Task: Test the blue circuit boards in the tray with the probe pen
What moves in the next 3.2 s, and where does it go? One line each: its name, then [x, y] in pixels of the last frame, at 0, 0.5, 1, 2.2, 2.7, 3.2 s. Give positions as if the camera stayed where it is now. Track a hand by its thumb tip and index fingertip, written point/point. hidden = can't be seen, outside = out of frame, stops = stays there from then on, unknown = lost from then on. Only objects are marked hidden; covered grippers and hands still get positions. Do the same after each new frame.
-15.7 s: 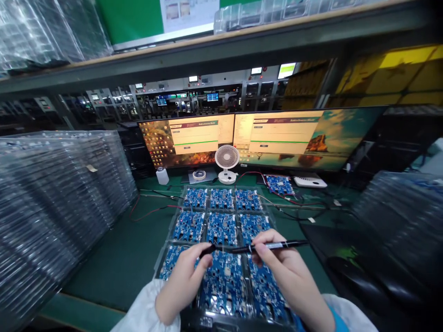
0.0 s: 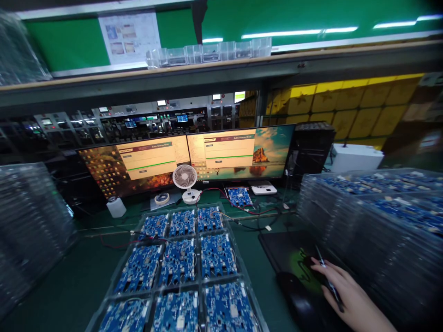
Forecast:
black probe pen: [329, 277] [329, 278] [337, 278] [344, 278] stops
right hand: [324, 283]/[311, 268] [323, 283]/[311, 269] [329, 282]/[319, 267] [335, 282]/[326, 267] stops

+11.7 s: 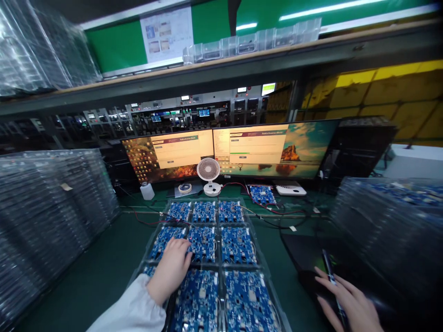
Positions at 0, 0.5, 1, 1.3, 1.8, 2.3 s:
red and black test cable with connector: [152, 219] [163, 219] [165, 219] [165, 220] stops
left hand: [190, 252]/[193, 247] [199, 243]/[201, 237] [203, 239]/[204, 241] [203, 238]/[203, 244] stops

